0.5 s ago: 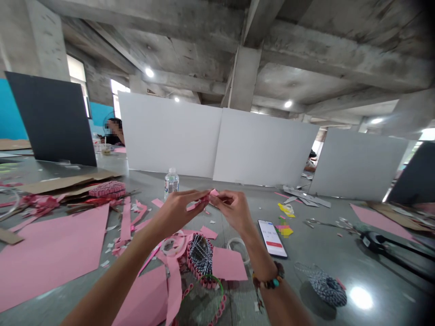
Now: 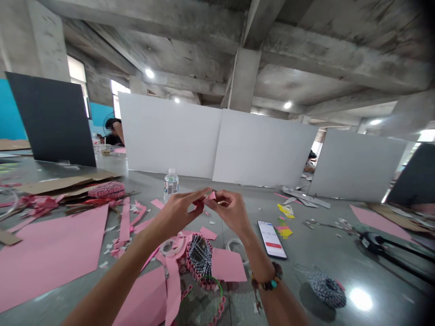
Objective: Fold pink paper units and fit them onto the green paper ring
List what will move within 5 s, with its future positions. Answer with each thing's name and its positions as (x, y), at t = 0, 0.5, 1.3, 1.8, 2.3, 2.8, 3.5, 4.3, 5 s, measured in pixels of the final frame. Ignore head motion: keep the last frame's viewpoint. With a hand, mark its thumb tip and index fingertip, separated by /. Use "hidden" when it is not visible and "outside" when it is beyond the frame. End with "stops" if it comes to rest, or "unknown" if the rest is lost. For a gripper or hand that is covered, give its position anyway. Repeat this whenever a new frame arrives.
pink paper strip: (208, 197) (203, 212) (205, 217) (205, 215) (208, 212) (210, 208) (209, 205) (208, 201) (208, 201)
left hand: (200, 206)/(212, 189) (200, 197)/(198, 206) (203, 199)/(205, 203) (204, 196)/(205, 199) (205, 200)/(203, 205) (205, 199)/(204, 202) (205, 199)/(202, 205) (203, 195)/(201, 201) (205, 198)/(201, 205)

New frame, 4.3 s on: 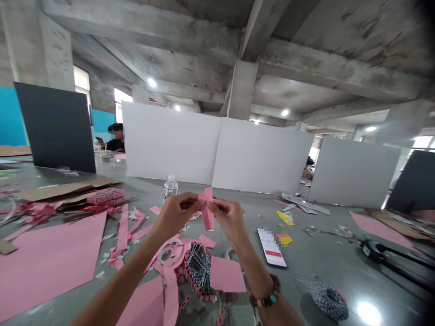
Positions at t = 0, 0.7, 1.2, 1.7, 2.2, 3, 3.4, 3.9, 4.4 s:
pink paper strip: (207, 207) (207, 207) (207, 204) (207, 201) (207, 199) (205, 194) (204, 191) (196, 198) (206, 203)
left hand: (203, 202)/(201, 208) (205, 205)/(200, 212) (204, 202)/(200, 209) (205, 204)/(202, 211) (206, 206)/(200, 214) (206, 205)/(202, 213) (207, 208)/(203, 214) (202, 202)/(200, 209) (205, 216)/(201, 225)
right hand: (208, 202)/(205, 210) (210, 201)/(208, 211) (209, 201)/(205, 208) (211, 199)/(206, 208) (210, 201)/(208, 207) (210, 199)/(205, 203) (210, 202)/(207, 209) (218, 197)/(215, 205) (207, 209)/(206, 217)

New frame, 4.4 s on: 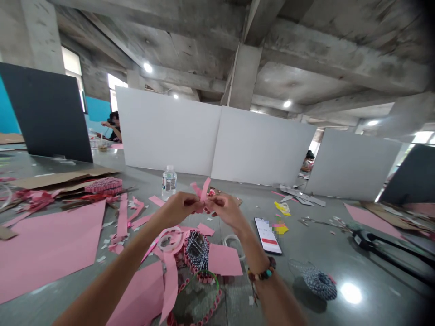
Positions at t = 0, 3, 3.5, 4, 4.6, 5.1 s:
wide pink paper strip: (171, 284) (171, 284) (167, 276) (155, 262) (190, 205) (196, 193)
right hand: (205, 199)/(204, 206) (225, 237)/(212, 241) outside/(171, 321) (186, 253)/(179, 251) (204, 216)/(201, 204) (213, 203)/(213, 193)

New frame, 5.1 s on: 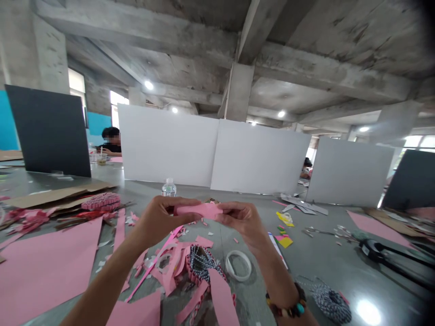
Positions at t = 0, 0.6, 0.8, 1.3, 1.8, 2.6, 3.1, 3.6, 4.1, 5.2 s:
wide pink paper strip: (200, 211) (204, 213) (202, 219) (205, 218) (204, 219) (200, 225) (199, 226) (200, 225) (208, 211) (212, 209)
left hand: (202, 215)/(199, 206) (201, 213)/(201, 209) (207, 221)/(209, 212) (208, 224)/(211, 219) (207, 224)/(210, 217) (205, 219)/(207, 215) (206, 220)/(208, 215) (205, 214)/(210, 214) (206, 210)/(203, 223) (206, 211)/(205, 213)
right hand: (216, 219)/(216, 208) (213, 219)/(210, 211) (210, 223)/(204, 215) (209, 226)/(207, 211) (210, 224)/(206, 213) (211, 216)/(205, 214) (210, 216)/(205, 214) (210, 216)/(206, 215) (216, 208)/(214, 210) (216, 208)/(214, 210)

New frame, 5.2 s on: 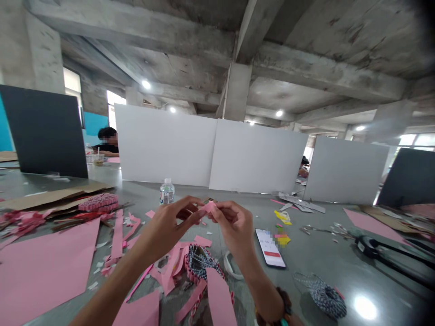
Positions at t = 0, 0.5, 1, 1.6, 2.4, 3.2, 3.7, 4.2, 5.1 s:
wide pink paper strip: (209, 208) (207, 212) (206, 213) (205, 216) (205, 212) (202, 213) (184, 221) (199, 217) (203, 217)
left hand: (203, 211)/(202, 212) (204, 212)/(203, 217) (201, 214)/(202, 217) (197, 217)/(198, 220) (189, 211)/(187, 213) (203, 216)/(206, 216) (196, 219)/(199, 221) (195, 219)/(197, 222) (183, 219)/(187, 203)
right hand: (213, 207)/(211, 209) (209, 212)/(204, 212) (208, 213)/(201, 211) (206, 216)/(200, 218) (215, 212)/(209, 213) (208, 215)/(202, 213) (221, 211)/(216, 212) (205, 219)/(199, 218) (216, 213)/(212, 211)

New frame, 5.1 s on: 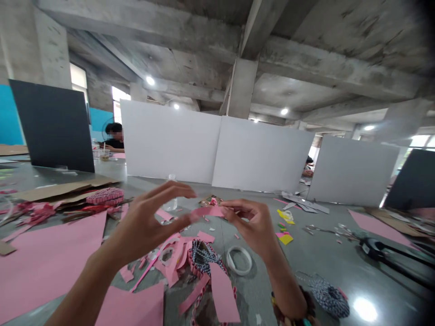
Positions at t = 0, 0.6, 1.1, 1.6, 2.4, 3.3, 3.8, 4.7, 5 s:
wide pink paper strip: (211, 212) (208, 215) (209, 217) (211, 217) (217, 206) (214, 223) (212, 232) (212, 226) (215, 224)
left hand: (192, 213)/(195, 198) (201, 220)/(207, 212) (208, 224)/(218, 217) (211, 223)/(220, 209) (207, 218)/(217, 209) (206, 207)/(205, 217) (209, 213)/(213, 216) (207, 207)/(208, 210) (209, 209)/(208, 214)
right hand: (224, 209)/(219, 207) (219, 215)/(217, 209) (218, 209)/(216, 209) (219, 210)/(216, 210) (211, 217)/(213, 205) (216, 216)/(217, 208) (217, 211)/(211, 213) (214, 208)/(210, 214) (216, 206)/(213, 218)

